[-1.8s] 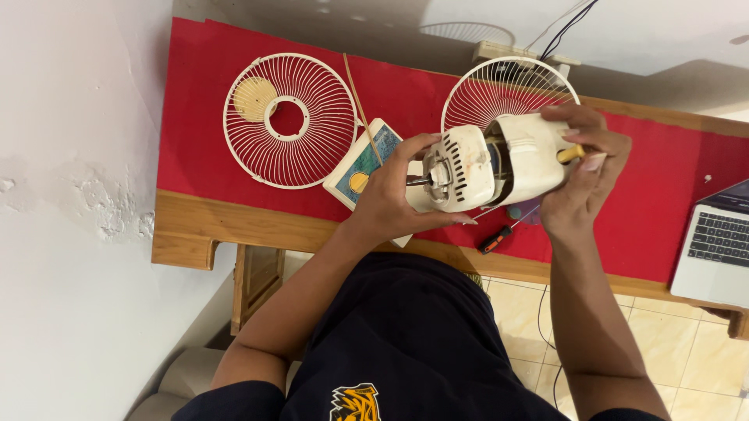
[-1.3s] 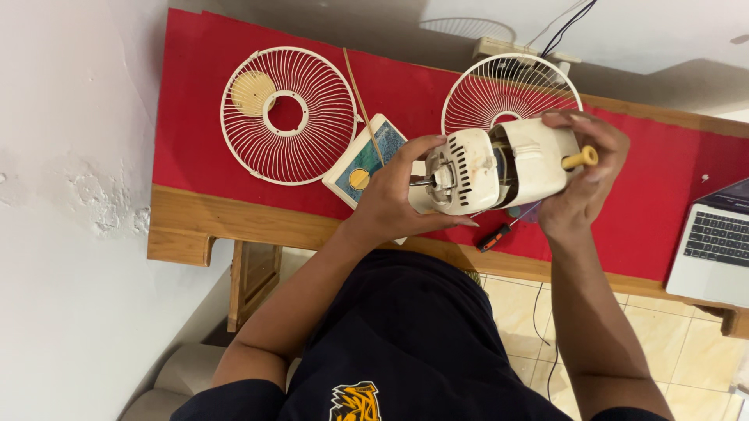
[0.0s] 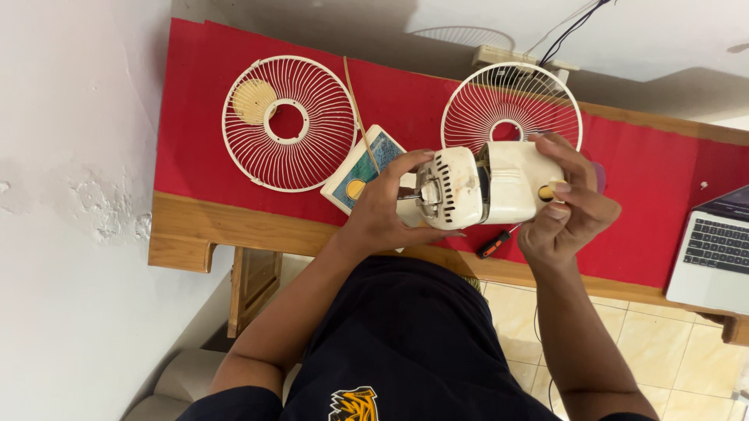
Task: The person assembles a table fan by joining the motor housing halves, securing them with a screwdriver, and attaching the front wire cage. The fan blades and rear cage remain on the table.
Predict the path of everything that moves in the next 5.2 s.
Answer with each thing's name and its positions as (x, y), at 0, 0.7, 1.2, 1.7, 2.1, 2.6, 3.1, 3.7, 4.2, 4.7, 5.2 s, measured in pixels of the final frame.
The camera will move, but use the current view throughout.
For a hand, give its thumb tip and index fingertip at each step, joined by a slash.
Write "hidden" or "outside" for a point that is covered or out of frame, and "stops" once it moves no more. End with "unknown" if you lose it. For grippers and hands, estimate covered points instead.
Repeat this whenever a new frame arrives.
cream table fan body with motor and base: (435, 194) (437, 194) (437, 195) (432, 200) (426, 203) (422, 196) (423, 155) (427, 141) (423, 141) (455, 120) (446, 167)
cream rear motor cover: (520, 181) (511, 184) (509, 188) (504, 193) (494, 199) (487, 183) (492, 107) (493, 95) (488, 98) (449, 95) (414, 73)
left hand: (451, 235)/(429, 154) (451, 237)/(432, 148) (448, 237)/(439, 144) (451, 242)/(440, 149) (443, 243)/(437, 155) (444, 241)/(428, 146) (453, 175)/(416, 97) (451, 161)/(416, 97) (441, 157)/(419, 128) (461, 177)/(436, 117) (394, 78)/(396, 40)
right hand: (554, 210)/(569, 187) (545, 199)/(550, 171) (514, 208)/(513, 167) (491, 217)/(506, 180) (482, 216)/(497, 183) (487, 192)/(496, 160) (513, 84)/(491, 64) (515, 68)/(485, 52) (527, 80)/(479, 75) (437, 116)/(488, 103) (470, 154)/(430, 119)

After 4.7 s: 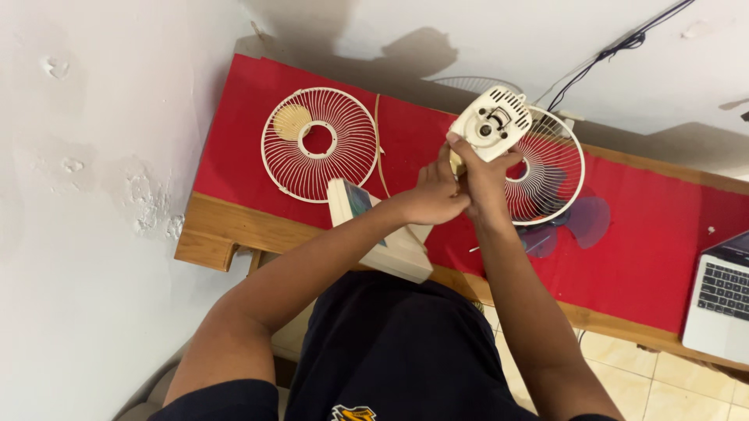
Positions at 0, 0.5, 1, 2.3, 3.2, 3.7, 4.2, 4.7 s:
cream table fan body with motor and base: (470, 143) (461, 179) (453, 175) (450, 176) (449, 179) (447, 180) (441, 184) (440, 184)
cream rear motor cover: (466, 119) (438, 96) (429, 99) (425, 106) (426, 112) (422, 116) (416, 116) (418, 123)
left hand: (473, 195)/(453, 139) (422, 97)/(425, 70) (433, 90)/(438, 63) (415, 92)/(430, 72) (410, 98)/(430, 81) (406, 103)/(424, 86) (401, 103)/(423, 88) (404, 111)/(424, 95)
right hand: (455, 135)/(500, 130) (484, 166)/(448, 138) (468, 145)/(464, 129) (468, 138)/(463, 140) (468, 142)/(467, 138) (458, 141)/(460, 138) (446, 147)/(455, 138) (448, 145)/(456, 135)

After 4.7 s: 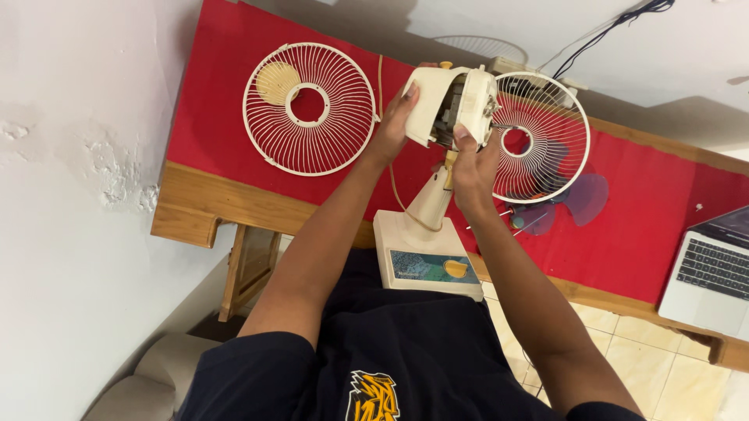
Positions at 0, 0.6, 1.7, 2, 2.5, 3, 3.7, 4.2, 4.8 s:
cream table fan body with motor and base: (448, 168) (454, 168) (456, 163) (458, 166) (454, 170) (471, 153) (444, 154) (439, 161) (428, 164)
cream rear motor cover: (428, 99) (441, 104) (450, 99) (449, 104) (452, 106) (470, 67) (460, 58) (464, 73) (450, 82)
left hand: (415, 85)/(436, 67) (429, 85)/(446, 70) (433, 80)/(446, 65) (436, 85)/(451, 68) (436, 88)/(457, 70) (462, 116)/(440, 75) (422, 123)/(441, 82) (429, 126)/(440, 50) (428, 121)/(418, 66)
right hand: (461, 127)/(469, 115) (471, 136)/(486, 120) (474, 133)/(487, 120) (475, 139)/(491, 123) (470, 142)/(498, 119) (458, 156)/(501, 117) (454, 160)/(485, 92) (445, 171)/(464, 107) (524, 164)/(549, 143)

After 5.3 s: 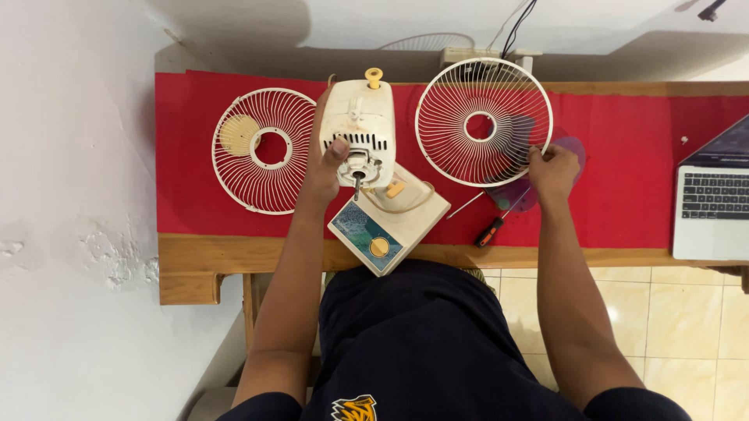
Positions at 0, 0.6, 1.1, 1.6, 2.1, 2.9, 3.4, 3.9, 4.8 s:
cream table fan body with motor and base: (369, 180) (372, 180) (387, 183) (382, 179) (415, 184) (381, 169) (393, 169) (380, 166) (399, 172)
cream rear motor cover: (359, 99) (363, 97) (389, 99) (382, 88) (420, 118) (365, 69) (386, 69) (370, 60) (372, 75)
white round wire fan cage: (483, 123) (677, 197) (623, 218) (595, 222) stops
left hand: (335, 148)/(337, 95) (337, 147)/(347, 99) (361, 154)/(366, 89) (354, 140)/(356, 73) (422, 181)/(398, 91) (355, 118)/(339, 62) (373, 117)/(363, 63) (354, 93)/(348, 58) (383, 98)/(352, 67)
right hand: (534, 146)/(536, 149) (694, 245)/(687, 248) (647, 265)/(639, 270) (637, 246)/(670, 254) (434, 202)/(455, 171) (545, 226)/(555, 223) (522, 213)/(545, 199) (526, 210)/(539, 196) (519, 208)/(540, 189)

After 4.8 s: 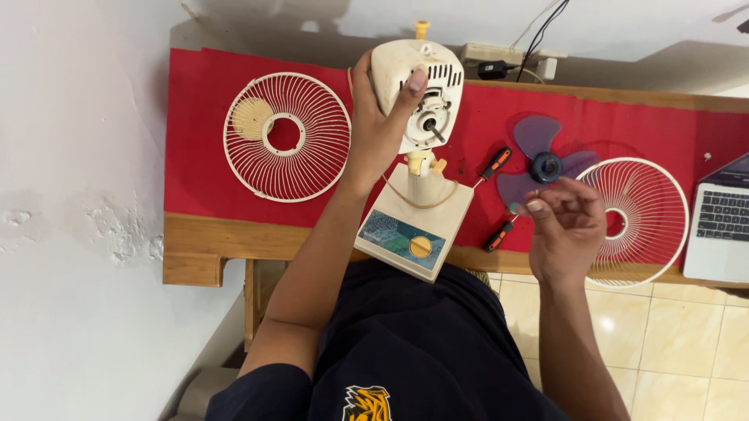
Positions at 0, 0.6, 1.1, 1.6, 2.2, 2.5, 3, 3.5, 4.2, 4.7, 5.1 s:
cream rear motor cover: (404, 55) (401, 58) (409, 63) (409, 65) (411, 68) (412, 69) (414, 73) (420, 72) (419, 71) (417, 72) (409, 72)
black and orange screwdriver: (508, 227) (508, 227) (508, 227) (508, 227) (508, 227) (508, 227) (508, 227) (508, 227) (508, 231) (538, 223) (629, 202)
small metal screw: (532, 196) (478, 184) (466, 109) (471, 64) (445, 71) (443, 69) hidden hidden (444, 74) (442, 75) (433, 75)
left hand: (417, 77)/(382, 47) (417, 83)/(386, 51) (417, 100)/(392, 57) (414, 112)/(389, 56) (422, 116)/(393, 60) (428, 117)/(394, 59) (440, 119)/(398, 61) (441, 119)/(406, 59) (428, 119)/(394, 60) (424, 120)/(394, 63) (417, 120)/(388, 62)
right hand: (537, 203)/(560, 185) (490, 190)/(508, 166) (476, 110)/(508, 73) (481, 66)/(519, 28) (458, 73)/(491, 35) (455, 71)/(483, 35) (451, 79)/(470, 29) (463, 81)/(467, 41) (497, 275)/(482, 248) (535, 236)/(537, 217) (729, 223)/(701, 207)

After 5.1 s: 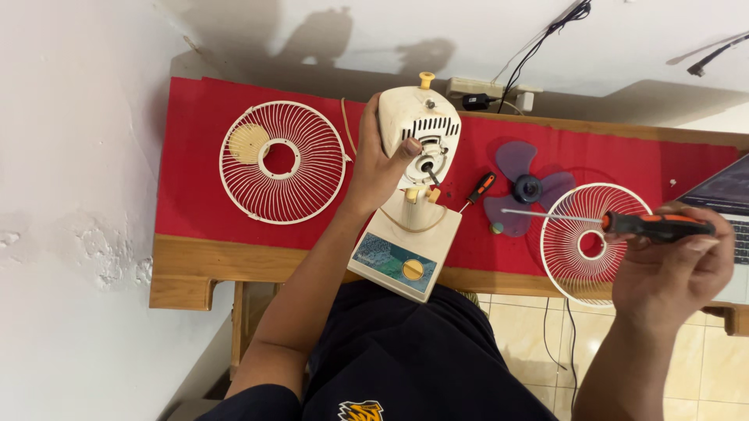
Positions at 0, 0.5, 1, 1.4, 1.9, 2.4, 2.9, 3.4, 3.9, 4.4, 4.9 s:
cream table fan body with motor and base: (419, 182) (421, 183) (423, 187) (424, 185) (423, 188) (424, 189) (426, 190) stops
cream rear motor cover: (407, 101) (408, 99) (413, 103) (414, 103) (413, 104) (415, 106) (418, 107) (419, 106) (419, 107) (420, 110) (424, 110)
black and orange screwdriver: (609, 222) (552, 195) (513, 175) (510, 174) (493, 184) (478, 190) (487, 174) (485, 184) (486, 185) (492, 191) (504, 194)
small metal screw: (429, 104) (432, 104) (439, 105) (441, 106) (439, 108) (438, 111) (441, 114) (444, 115) (446, 115) (445, 118) (453, 119)
left hand: (416, 144)/(387, 91) (421, 143)/(389, 90) (434, 145)/(392, 91) (437, 145)/(395, 91) (437, 146)/(399, 93) (444, 148)/(405, 93) (446, 150)/(408, 93) (447, 150)/(409, 92) (449, 152)/(408, 94) (450, 151)/(413, 97) (455, 150)/(413, 94)
right hand: (698, 241)/(674, 227) (552, 221)/(577, 209) (524, 179)/(544, 170) (523, 180)/(543, 167) (512, 188)/(522, 188) (505, 198)/(511, 188) (528, 197)/(556, 175) (515, 213)/(524, 186) (513, 219)/(524, 200) (528, 217)/(536, 194) (535, 208)/(559, 193)

